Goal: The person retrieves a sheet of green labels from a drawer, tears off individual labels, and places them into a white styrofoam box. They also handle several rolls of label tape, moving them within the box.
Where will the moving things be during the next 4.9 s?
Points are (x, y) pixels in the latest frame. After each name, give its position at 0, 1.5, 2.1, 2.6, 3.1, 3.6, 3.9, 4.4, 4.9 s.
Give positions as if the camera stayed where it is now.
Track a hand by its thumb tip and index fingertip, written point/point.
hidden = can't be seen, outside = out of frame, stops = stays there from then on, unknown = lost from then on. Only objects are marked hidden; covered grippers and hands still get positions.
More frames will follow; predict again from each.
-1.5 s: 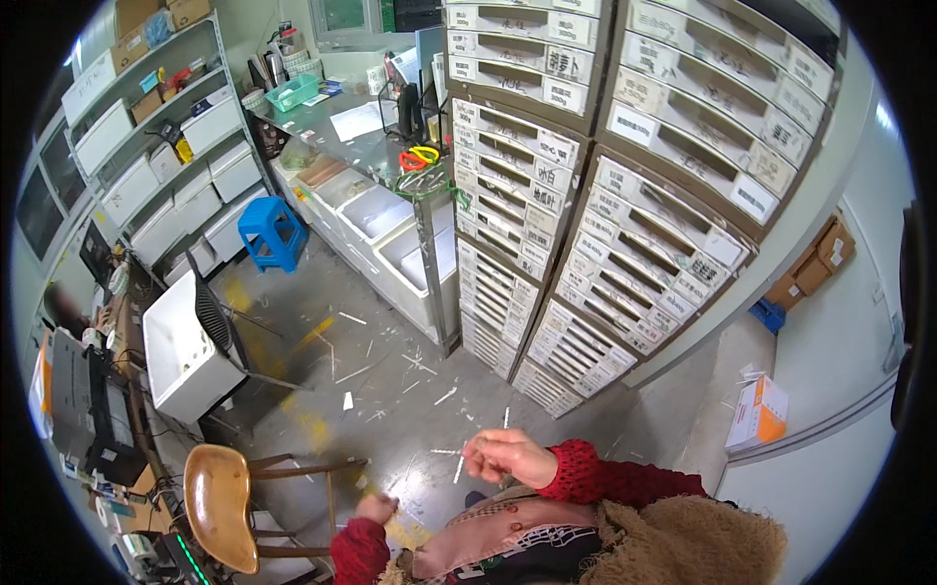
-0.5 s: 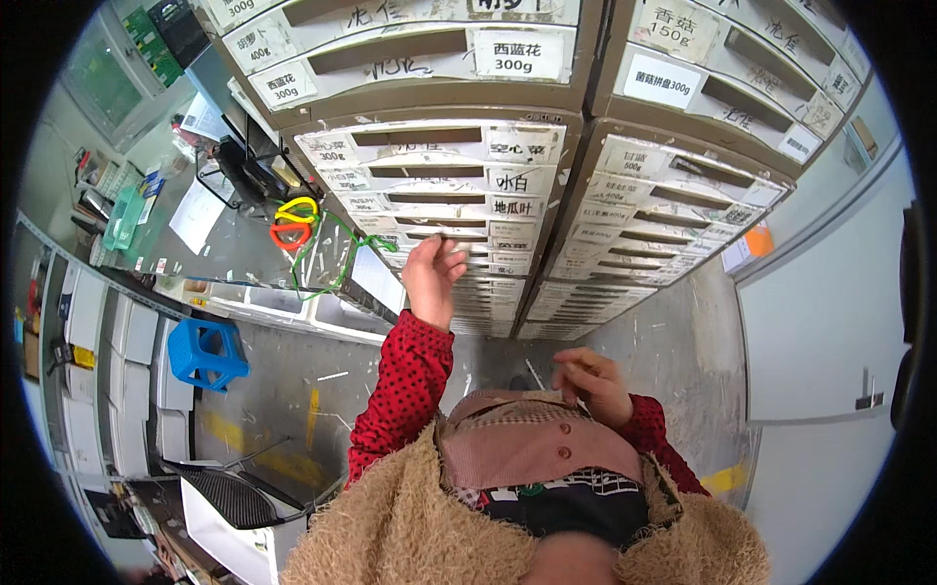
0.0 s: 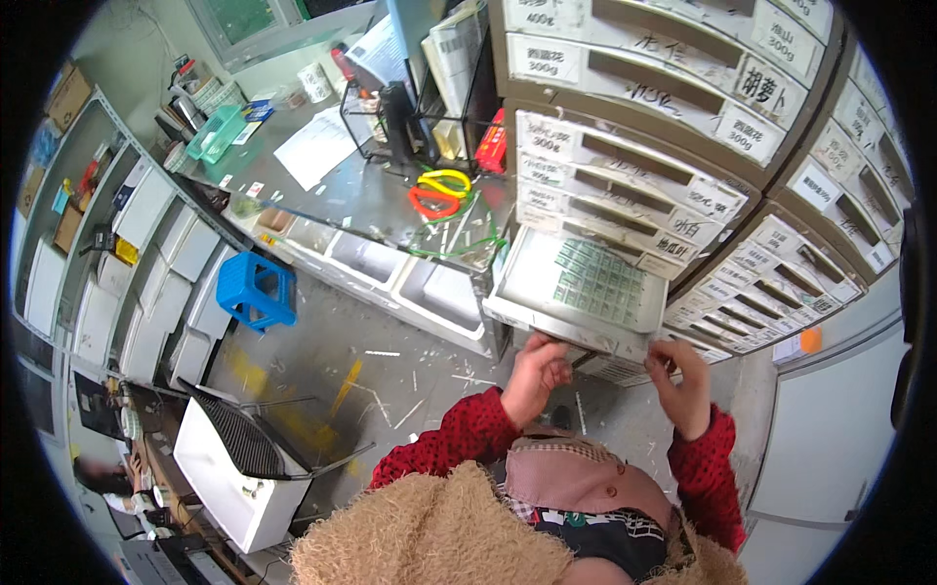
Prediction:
white plastic drawer: (578, 290) (578, 311) stops
large sheet of green labels: (600, 284) (616, 319) (600, 343) (590, 343) (581, 352) (582, 352) (591, 362) (405, 355) (452, 460)
left hand: (561, 345)/(562, 335) (546, 334)/(576, 310) (541, 354)/(541, 332) (534, 411)/(539, 416) (531, 421)/(535, 419) (511, 406)/(518, 409) (506, 428)/(516, 416) (360, 386)/(360, 368) (383, 417)/(395, 414)
right hand: (652, 365)/(654, 349) (631, 397)/(628, 379) (605, 443)/(599, 424) (618, 427)/(622, 425) (579, 432)/(575, 430) (569, 441)/(567, 434) (579, 446)/(582, 426) (566, 343)/(569, 324) (539, 311)/(545, 295)

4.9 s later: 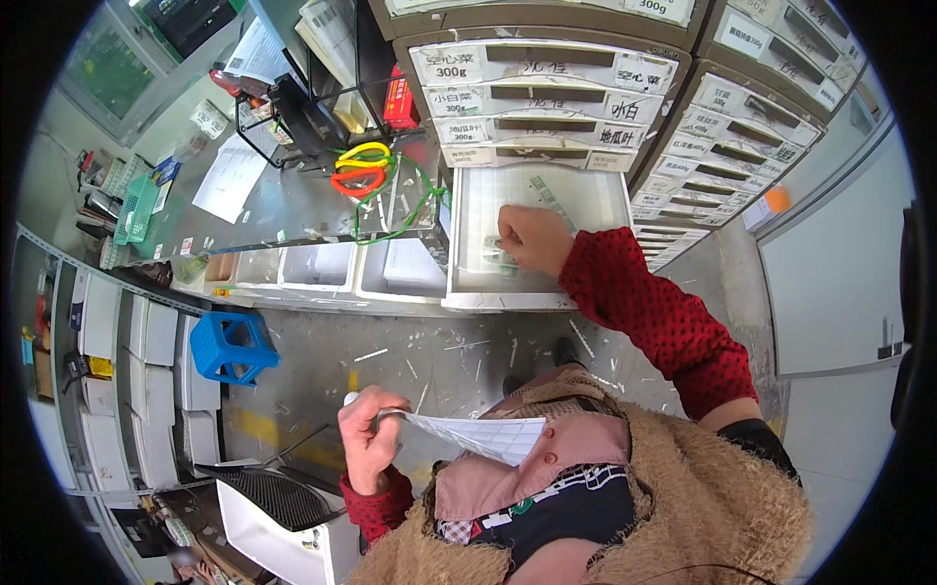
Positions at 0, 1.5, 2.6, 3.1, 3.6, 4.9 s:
large sheet of green labels: (476, 434) (516, 382) (514, 390) (522, 394) (525, 396) (505, 397)
small piece of green label sheet: (498, 254) (526, 256) (519, 275) (524, 282) (531, 277) (522, 312)
left hand: (390, 418)/(400, 410) (496, 280)/(500, 280) (493, 289)/(500, 277) (499, 288)/(508, 282) (519, 298)/(522, 290) (504, 306)/(505, 307)
right hand: (503, 252)/(504, 234) (552, 244)/(553, 232) (545, 269)/(542, 261) (554, 277)/(551, 270) (560, 276)/(557, 271) (537, 306)/(531, 296)

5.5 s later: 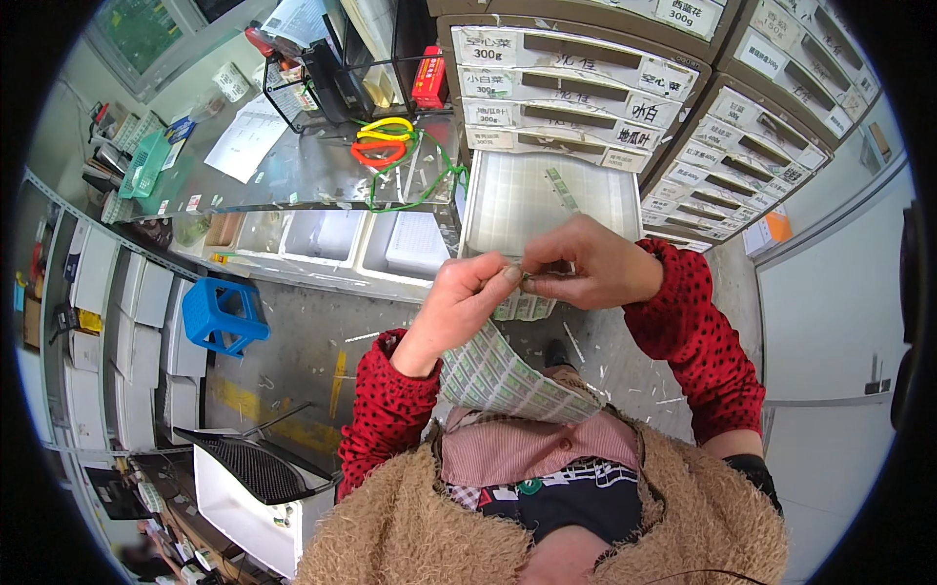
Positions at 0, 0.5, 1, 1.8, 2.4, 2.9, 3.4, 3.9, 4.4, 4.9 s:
white plastic drawer: (553, 219) (553, 219) (553, 219) (553, 219) (525, 205) (483, 264) (483, 264) (483, 264) hidden hidden
large sheet of green labels: (509, 380) (532, 368) (544, 355) (561, 272) (561, 288) (490, 402) (342, 432) (307, 419) (231, 470) (232, 511)
small piece of green label sheet: (527, 300) (553, 272) (553, 255) (665, 278) (645, 306) (619, 200) (520, 241) (348, 392) (236, 454) (230, 501)
narrow green label strip: hidden (517, 284) (516, 239) hidden hidden hidden hidden hidden hidden hidden
left hand: (514, 273)/(509, 286) (517, 250)/(519, 268) (514, 243)/(522, 265) (554, 205)/(538, 216) (575, 191)/(552, 208) (491, 383)/(468, 352) (313, 452)/(324, 451) (304, 455)/(311, 442) (249, 483)/(235, 501) (237, 502)/(235, 501)
right hand: (536, 292)/(544, 283) (550, 281)/(552, 264) (544, 266)/(545, 254) (654, 278)/(654, 281) (636, 304)/(630, 295) (601, 211)/(603, 203) (517, 238)/(514, 240) (344, 401)/(335, 393) (237, 454)/(237, 451) (227, 498)/(223, 497)

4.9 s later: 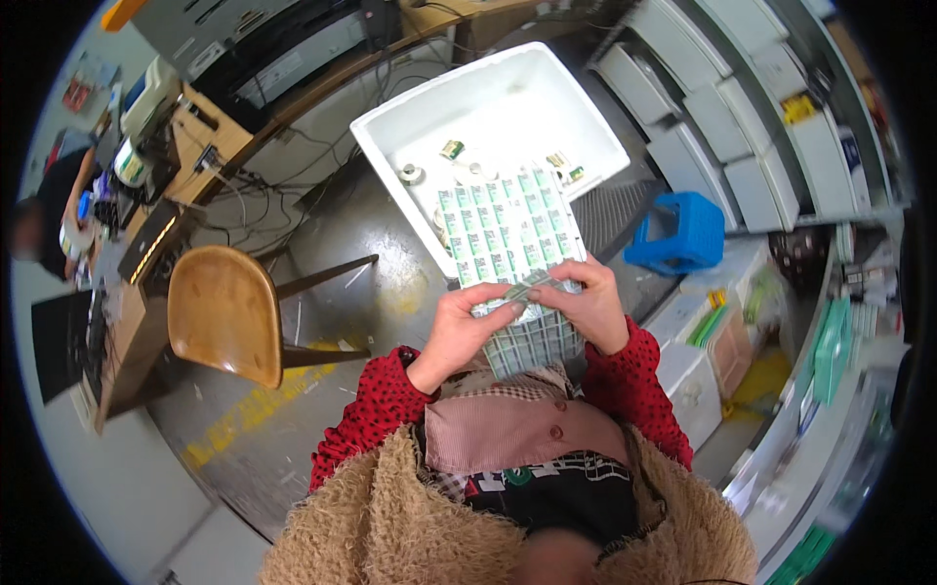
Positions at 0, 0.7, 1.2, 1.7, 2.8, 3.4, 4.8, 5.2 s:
large sheet of green labels: (512, 263) (409, 198) (356, 198) (399, 188) (353, 199) (353, 197) (354, 210) (351, 205)
small piece of green label sheet: (527, 288) (373, 214) (353, 183) hidden (362, 181) (365, 179) (362, 181) (358, 185)
large label roll: (471, 174) (471, 174) (471, 174) (465, 169) (485, 157) (486, 155) (486, 117) (486, 117)
small label roll: (452, 149) (452, 149) (452, 149) (452, 149) (452, 149) (452, 149) (456, 167) (475, 159)
left hand: (517, 311)/(520, 292) (393, 227)/(388, 223) (371, 192)/(365, 198) (372, 194)/(360, 197) (374, 195)/(368, 197) (377, 193)/(369, 194) (377, 198)/(369, 198) (375, 201)/(366, 203)
right hand: (535, 297)/(542, 285) (584, 250)/(590, 244) (510, 175)/(492, 170) (481, 178)/(471, 162) (479, 154)/(479, 160) (479, 142)/(477, 156) (466, 176)/(447, 163) (465, 152)/(463, 170)

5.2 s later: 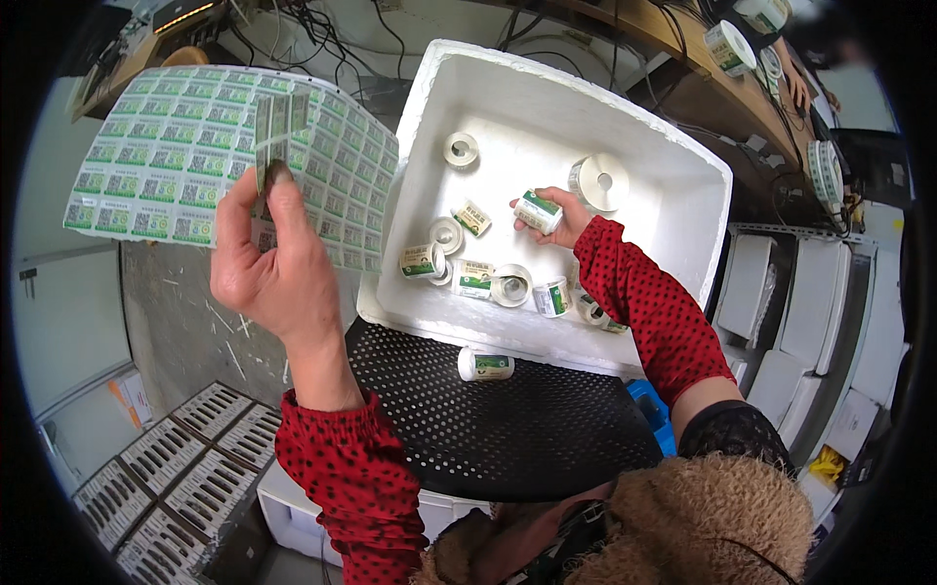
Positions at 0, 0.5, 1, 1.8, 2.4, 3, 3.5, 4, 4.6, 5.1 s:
large sheet of green labels: (237, 158) (249, 153) (255, 151) (249, 149) (241, 143) (246, 142) (245, 137) (237, 138) stops
small piece of green label sheet: (280, 132) (292, 127) (295, 129) (304, 129) (314, 127) (314, 129) (321, 129) stops
small label roll: (537, 212) (542, 213) (532, 210) (529, 194) (510, 154) (532, 182) (531, 183) (531, 184) (524, 188) (537, 157)
left hand: (280, 177)/(268, 169) (287, 174)/(281, 167) (290, 175)/(283, 166) (299, 176)/(290, 167) (305, 175)/(295, 163) (304, 178)/(294, 166) (309, 179)/(297, 164) stops
right hand: (538, 193)/(517, 207) (541, 190)/(515, 208) (538, 179)/(509, 201) (556, 184)/(522, 195) (509, 173)/(520, 135) (524, 203)/(548, 180) (526, 202)/(547, 178) (525, 202)/(549, 176) (531, 210)/(533, 181) (537, 173)/(545, 164)

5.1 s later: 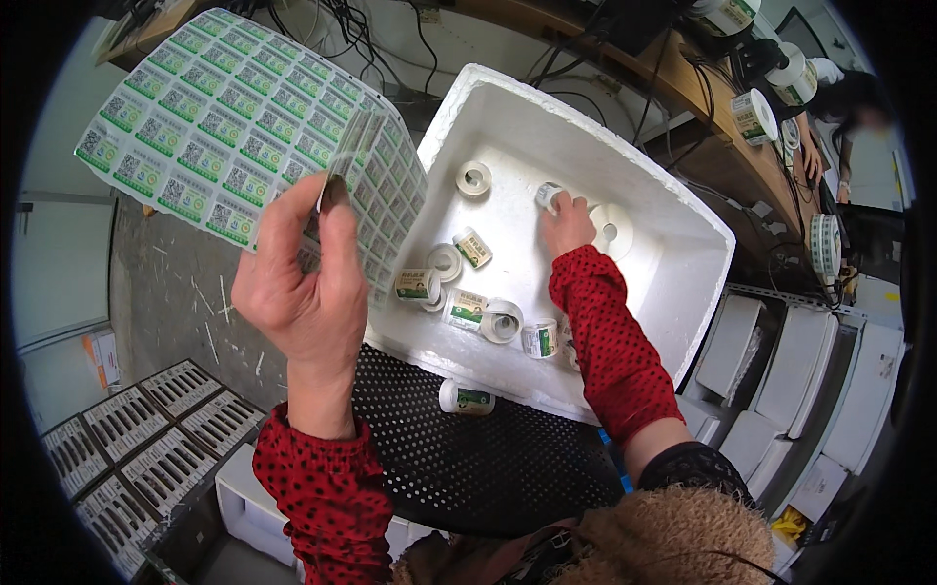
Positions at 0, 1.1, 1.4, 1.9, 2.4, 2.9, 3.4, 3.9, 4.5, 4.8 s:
large sheet of green labels: (261, 135) (258, 144) (270, 138) (278, 141) (282, 138) (278, 140) (276, 142) (284, 144) stops
small label roll: (473, 180) (505, 220) (516, 229) (523, 233) (526, 232) (553, 226) (567, 222) stops
small label roll: (471, 249) (471, 249) (471, 249) (471, 249) (471, 249) (471, 249) (476, 248) (521, 251) (530, 253) (533, 254)
right hand: (547, 212)/(556, 205) (512, 237)/(524, 207) (521, 243)/(530, 215) (532, 241)/(534, 220) (537, 246)/(538, 217) (547, 240)/(564, 209) (475, 263)/(486, 230) (534, 239)/(517, 250) (544, 246)/(520, 264) (549, 248)/(524, 267)

